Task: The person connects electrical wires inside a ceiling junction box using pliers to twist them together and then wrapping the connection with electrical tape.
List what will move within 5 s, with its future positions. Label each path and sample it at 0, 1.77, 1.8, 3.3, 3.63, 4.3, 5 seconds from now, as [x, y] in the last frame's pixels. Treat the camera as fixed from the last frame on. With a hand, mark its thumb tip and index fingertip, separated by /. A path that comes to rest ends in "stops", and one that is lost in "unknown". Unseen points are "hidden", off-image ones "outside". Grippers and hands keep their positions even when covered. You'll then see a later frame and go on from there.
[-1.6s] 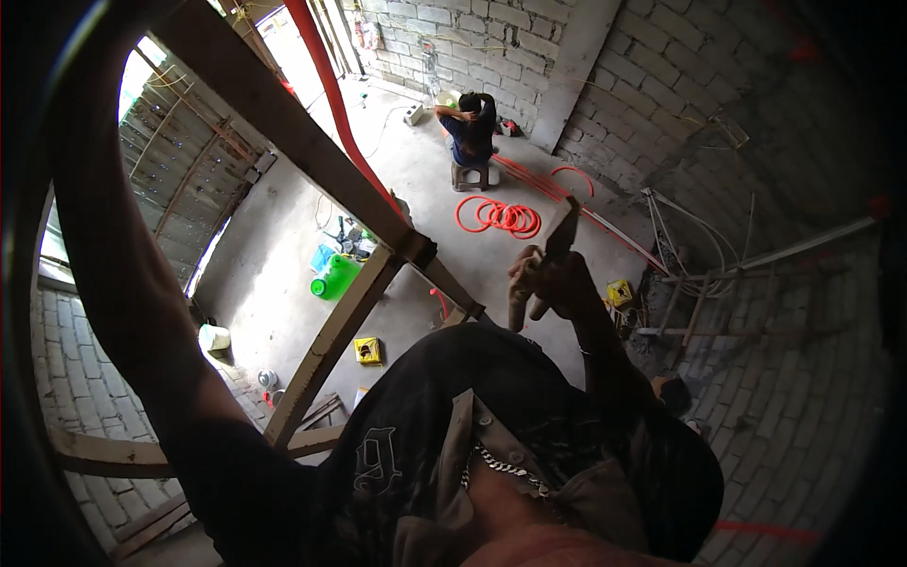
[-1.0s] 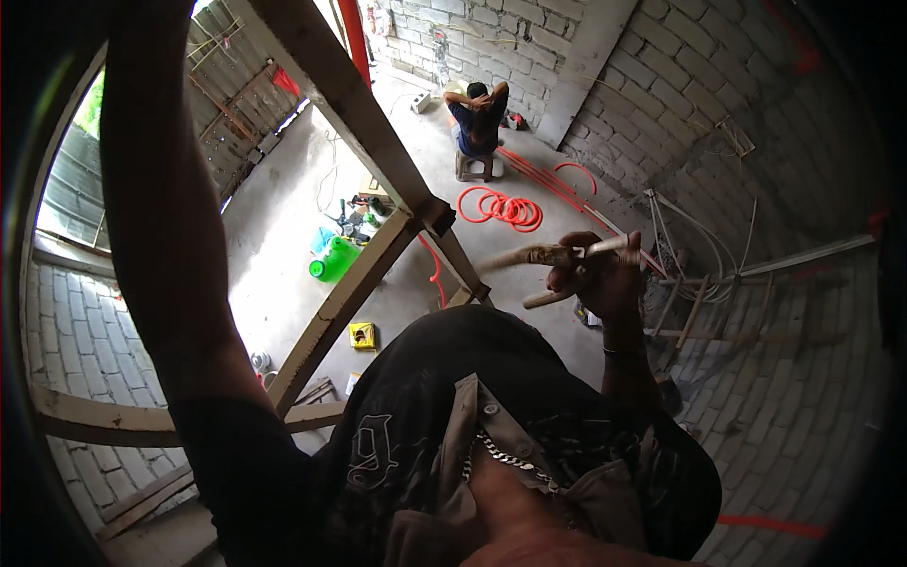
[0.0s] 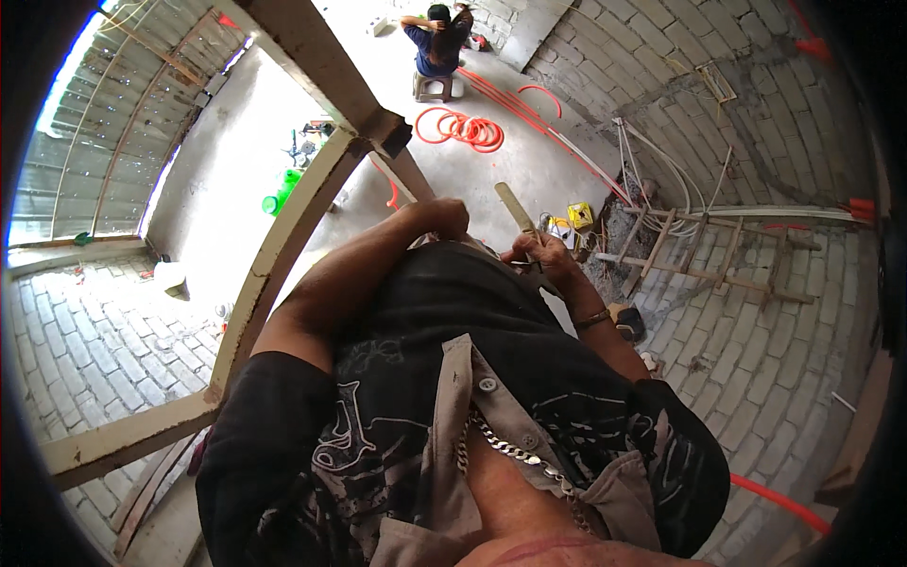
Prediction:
pliers with pale yellow handles: [524, 238] [487, 219] [484, 220] [470, 233] stops
left hand: [450, 236]/[450, 229] [451, 249]/[446, 246] [452, 249]/[448, 246] [369, 184]/[331, 184] stops
right hand: [524, 235]/[516, 246] [496, 247]/[504, 250] [494, 246]/[503, 247] [486, 263]/[491, 260] [485, 272]/[490, 267] [460, 270]/[456, 253] [469, 267]/[458, 252]

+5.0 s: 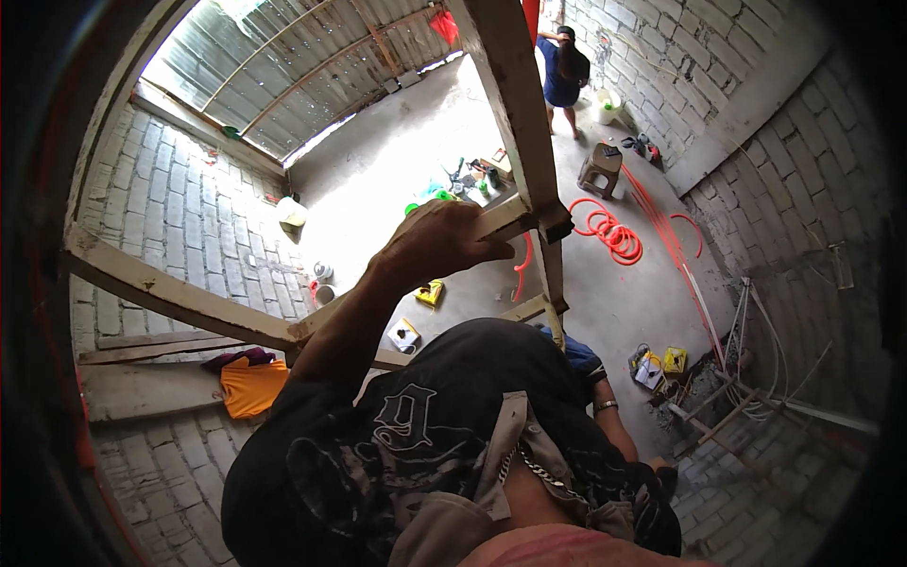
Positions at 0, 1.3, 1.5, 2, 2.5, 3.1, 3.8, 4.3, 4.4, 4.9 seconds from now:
black electrical tape roll: hidden [597, 288] [574, 276] [567, 274] [573, 299] [572, 307] [592, 289] [623, 228] [637, 237] [663, 203]
left hand: [509, 254]/[476, 239] [584, 318]/[595, 268] [581, 296]/[582, 262] [574, 291]/[572, 260] [558, 288]/[561, 287] [559, 287]/[558, 283] [580, 276]/[577, 272] [607, 243]/[620, 238] [614, 250]/[628, 247] [660, 154]/[664, 143]
right hand: [556, 360]/[553, 343] [585, 304]/[587, 291] [564, 304]/[578, 279] [570, 308]/[576, 284] [564, 314]/[576, 298] [568, 324]/[576, 314] [603, 311]/[605, 291] [627, 232]/[634, 223] [629, 246]/[646, 232] [659, 174]/[644, 164]

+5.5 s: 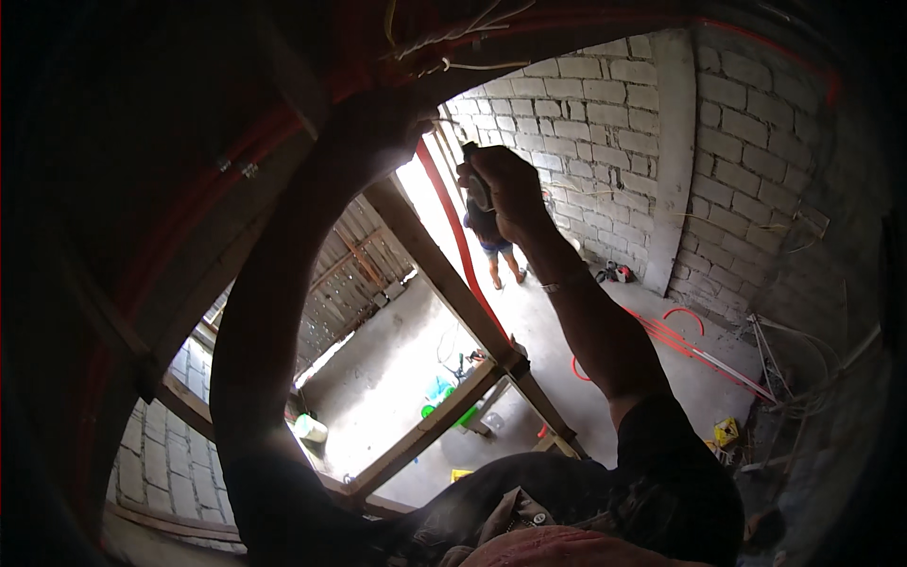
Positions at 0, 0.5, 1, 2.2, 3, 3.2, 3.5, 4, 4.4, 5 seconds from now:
black electrical tape roll: [476, 181] [436, 149] [432, 146] [450, 114] [429, 120] [431, 130] [432, 139] [441, 78] [457, 95] [435, 137]
twisted electrical wire splice: [442, 120] [432, 109] [421, 108] [434, 108] [434, 98] [437, 110] [430, 115] [436, 107] [445, 106] [441, 115]
left hand: [427, 124]/[429, 114] [423, 119]/[431, 109] [429, 119]/[454, 93] [434, 112]/[433, 108] [426, 97]/[428, 98] [425, 104]/[425, 104] [419, 113]/[415, 113] [428, 111]/[427, 98] [434, 97]/[432, 94] [430, 99]/[421, 104]
right hand: [475, 153]/[468, 160] [439, 122]/[430, 115] [440, 117]/[427, 114] [471, 99]/[447, 117] [460, 107]/[429, 143] [431, 151]/[424, 157] [439, 139]/[431, 153] [462, 51]/[443, 68] [459, 76]/[451, 106] [428, 151]/[429, 167]

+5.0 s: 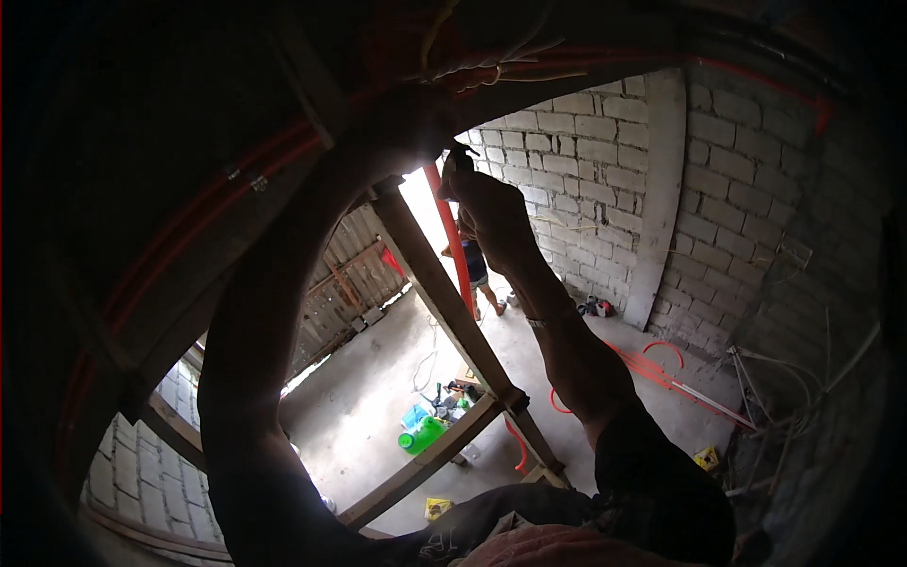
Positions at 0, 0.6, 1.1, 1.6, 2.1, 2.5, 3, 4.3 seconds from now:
black electrical tape roll: [456, 170] [484, 120] [461, 122] [462, 179] [479, 121] [472, 166] [492, 136] [490, 130]
left hand: [453, 130]/[442, 134] [444, 145]/[439, 138] [456, 136]/[448, 134] [436, 148]/[439, 146] [452, 146]/[453, 141] [440, 140]/[464, 131] [451, 152]/[459, 149] [456, 154]/[463, 145]
right hand: [451, 184]/[446, 200] [493, 90]/[474, 107] [487, 105]/[474, 147] [480, 171]/[467, 179] [491, 101]/[480, 132] [503, 139]/[471, 175] [522, 121]/[521, 145] [519, 110]/[506, 127]

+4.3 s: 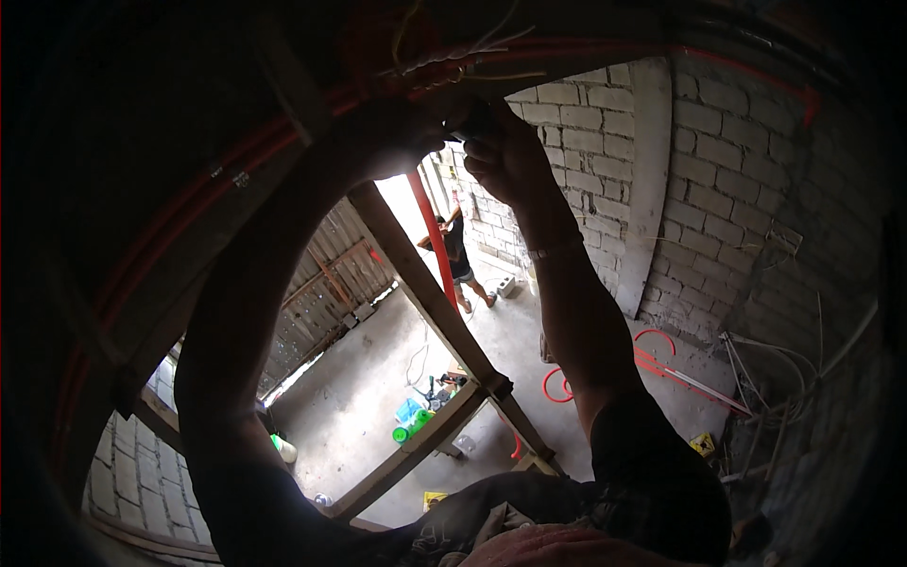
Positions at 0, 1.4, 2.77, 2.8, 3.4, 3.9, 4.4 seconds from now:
black electrical tape roll: [466, 120] [444, 135] [476, 126] [482, 121] [461, 164] [473, 152] [463, 157]
twisted electrical wire splice: [449, 137] [431, 146] [451, 136] [458, 136] [453, 139] [452, 142] [451, 133]
left hand: [434, 145]/[442, 136] [426, 131]/[444, 114] [427, 141]/[439, 134] [433, 141]/[443, 135] [432, 144]/[446, 131] [435, 141]/[448, 128] [436, 138]/[456, 125]
right hand: [495, 101]/[482, 118] [474, 125]/[443, 156] [506, 117]/[480, 140] [510, 105]/[486, 130] [491, 148]/[476, 164] [483, 111]/[464, 141] [476, 129]/[457, 130]

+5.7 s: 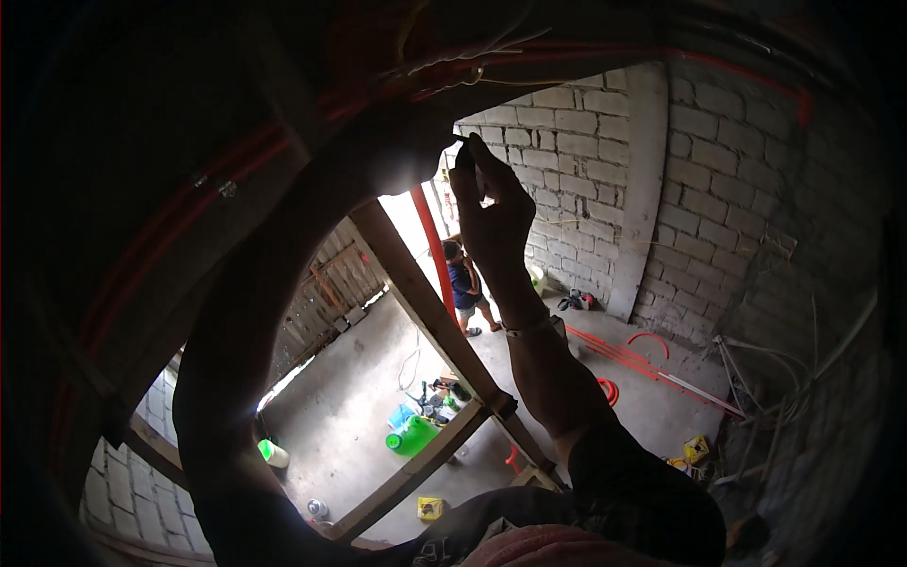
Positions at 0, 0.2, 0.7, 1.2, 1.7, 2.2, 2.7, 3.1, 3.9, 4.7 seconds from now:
black electrical tape roll: [469, 170] [463, 171] [465, 178] [461, 164] [465, 133] [452, 151] [459, 165] [455, 142] [465, 136] [444, 146]
twisted electrical wire splice: [458, 136] [453, 137] [457, 143] [445, 148] [446, 147] [451, 136] [451, 143] [441, 145] [442, 141] [450, 133]
left hand: [429, 143]/[445, 129] [447, 146]/[437, 136] [472, 145]/[451, 119] [427, 155]/[422, 156] [429, 144]/[438, 142] [426, 145]/[437, 135] [429, 150]/[433, 142] [432, 144]/[436, 135] [421, 149]/[432, 146] [420, 135]/[429, 126]
right hand: [455, 170]/[469, 141] [446, 172]/[463, 137] [451, 190]/[467, 181] [463, 169]/[461, 177] [470, 102]/[463, 137] [441, 153]/[452, 182] [471, 150]/[461, 175] [470, 115]/[451, 143] [491, 108]/[472, 128] [428, 162]/[440, 181]

